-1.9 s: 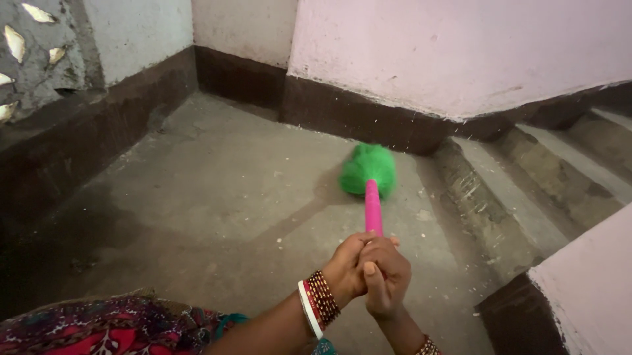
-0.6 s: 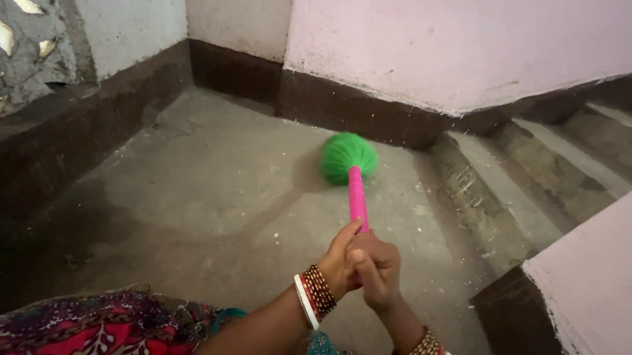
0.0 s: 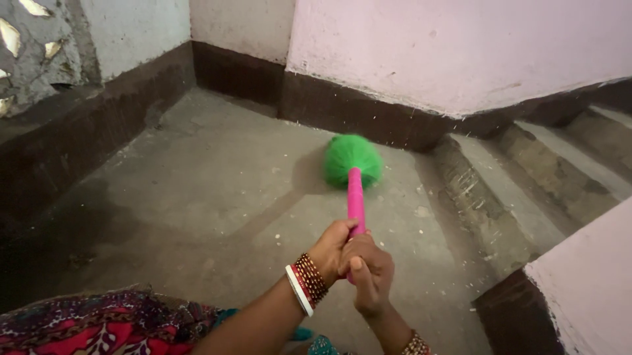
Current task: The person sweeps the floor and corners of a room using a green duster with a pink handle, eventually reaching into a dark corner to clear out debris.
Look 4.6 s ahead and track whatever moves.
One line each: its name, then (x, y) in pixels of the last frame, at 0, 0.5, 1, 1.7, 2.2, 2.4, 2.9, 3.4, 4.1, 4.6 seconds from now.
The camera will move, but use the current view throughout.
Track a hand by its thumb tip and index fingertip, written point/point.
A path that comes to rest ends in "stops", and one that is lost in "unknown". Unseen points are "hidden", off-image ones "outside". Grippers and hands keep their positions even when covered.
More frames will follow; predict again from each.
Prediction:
green duster with pink handle: (355, 182) (375, 181) (385, 188) (326, 167) (378, 182) (379, 186) (375, 192) (378, 182) (381, 192) (348, 182)
left hand: (358, 217)/(367, 231) (376, 241)/(369, 245) (377, 237)/(373, 249) (358, 220)/(352, 225) (378, 231)/(375, 241) (365, 220)/(379, 232) (397, 227)/(381, 208) (390, 243)/(362, 233) (386, 232)/(362, 230) (363, 244)/(371, 252)
right hand: (355, 256)/(347, 271) (338, 278)/(337, 289) (334, 282)/(339, 285) (359, 264)/(352, 275) (344, 277)/(347, 280) (380, 257)/(358, 264) (378, 225)/(359, 222) (368, 245)/(364, 247) (375, 239)/(364, 241) (355, 255)/(352, 247)

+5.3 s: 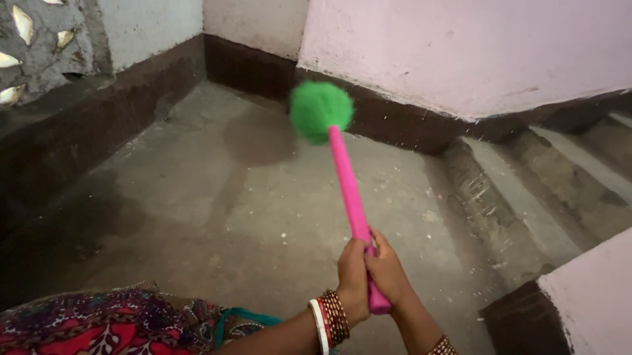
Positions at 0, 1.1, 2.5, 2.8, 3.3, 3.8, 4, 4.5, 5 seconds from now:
green duster with pink handle: (340, 150) (330, 176) (359, 185) (364, 180) (389, 182) (342, 181) (343, 179) (344, 178) (350, 169)
left hand: (362, 241)/(370, 244) (356, 247)/(366, 251) (363, 244)/(373, 249) (381, 244)/(381, 246) (386, 245)/(391, 249) (369, 250)/(369, 247) (371, 248)/(367, 242) (362, 230)/(374, 237) (368, 226)/(366, 234)
right hand: (362, 253)/(363, 227) (353, 252)/(348, 236) (362, 247)/(362, 237) (365, 243)/(358, 242) (377, 243)/(372, 238) (362, 251)/(356, 238) (359, 249)/(355, 236) (391, 230)/(376, 230) (360, 256)/(352, 274)

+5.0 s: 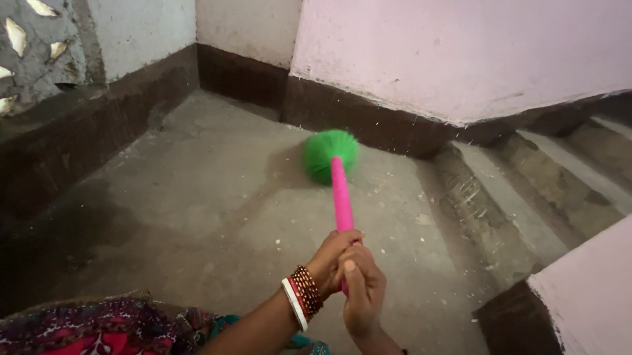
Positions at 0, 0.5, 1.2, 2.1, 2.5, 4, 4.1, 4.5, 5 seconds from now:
green duster with pink handle: (339, 175) (396, 183) (335, 177) (333, 175) (338, 182) (329, 162) (337, 161) (346, 185) (310, 181)
left hand: (360, 230)/(358, 239) (382, 243)/(376, 250) (359, 226)/(363, 238) (368, 217)/(367, 230) (373, 238)/(362, 240) (362, 243)/(362, 231) (365, 242)/(367, 232) (363, 247)/(371, 246) (356, 257)/(351, 244)
right hand: (351, 262)/(343, 281) (337, 278)/(340, 284) (357, 258)/(351, 280) (366, 231)/(356, 228) (364, 245)/(351, 247) (359, 247)/(348, 228) (360, 246)/(351, 228) (361, 249)/(351, 244) (348, 264)/(341, 244)

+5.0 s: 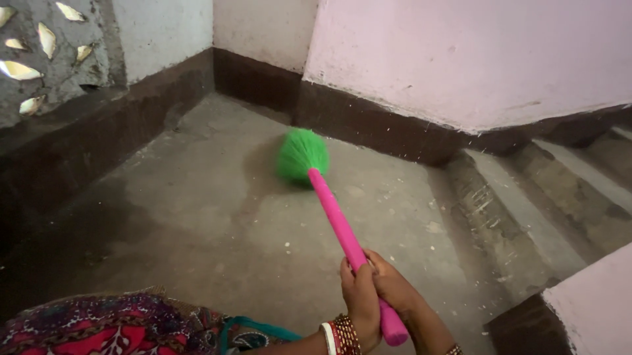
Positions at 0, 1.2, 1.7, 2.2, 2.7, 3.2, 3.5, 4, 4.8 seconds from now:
green duster with pink handle: (323, 189) (346, 196) (360, 192) (355, 200) (457, 218) (385, 205) (366, 188) (406, 188) (346, 170)
left hand: (367, 266)/(362, 253) (364, 236)/(369, 239) (426, 239)/(426, 217) (361, 229)/(385, 249) (392, 234)/(402, 253) (381, 239)/(393, 253) (397, 242)/(398, 258) (402, 212)/(401, 229) (355, 221)/(355, 234)
right hand: (358, 272)/(351, 253) (386, 242)/(376, 234) (447, 257)/(424, 253) (431, 312)/(394, 301) (377, 308)/(380, 311) (420, 316)/(396, 311) (453, 335)/(413, 325) (403, 271)/(398, 266) (371, 304)/(356, 300)

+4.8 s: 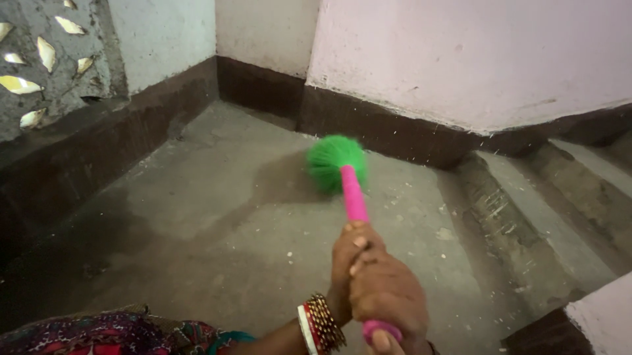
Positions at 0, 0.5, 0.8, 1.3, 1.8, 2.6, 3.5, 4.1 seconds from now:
green duster with pink handle: (351, 182) (393, 212) (351, 191) (349, 201) (379, 192) (390, 217) (340, 194) (384, 187)
left hand: (361, 233)/(361, 247) (377, 249)/(378, 252) (336, 234)/(353, 239) (382, 240)/(381, 243) (430, 230)/(392, 219) (397, 264)/(392, 269) (395, 269)/(374, 267) (408, 271)/(392, 259)
right hand: (379, 327)/(364, 321) (375, 329)/(366, 318) (350, 303)/(344, 299) (379, 221)/(352, 226) (410, 238)/(398, 239) (387, 258)/(373, 266) (361, 259)/(355, 261) (378, 252)/(376, 255)

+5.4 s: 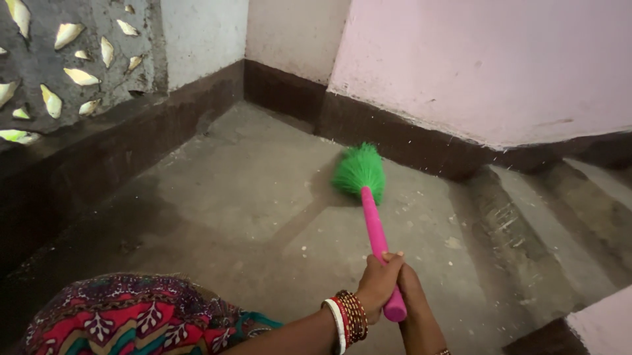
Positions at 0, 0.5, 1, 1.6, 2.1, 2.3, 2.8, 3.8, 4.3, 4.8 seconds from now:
green duster with pink handle: (369, 202) (369, 209) (418, 203) (438, 243) (380, 215) (391, 202) (418, 232) (361, 188) (398, 227) (407, 220)
left hand: (400, 252)/(388, 260) (400, 258)/(373, 252) (421, 260)/(406, 259) (430, 304)/(437, 322) (400, 290)/(407, 297) (404, 289)/(408, 290) (415, 303)/(419, 311) (389, 291)/(397, 292) (401, 304)/(411, 313) (423, 284)/(414, 286)
right hand: (388, 254)/(380, 262) (372, 259)/(357, 258) (411, 263)/(400, 265) (411, 304)/(407, 309) (392, 294)/(386, 294) (396, 289)/(390, 283) (398, 308)/(395, 312) (383, 299)/(390, 274) (397, 306)/(396, 306) (408, 282)/(400, 286)

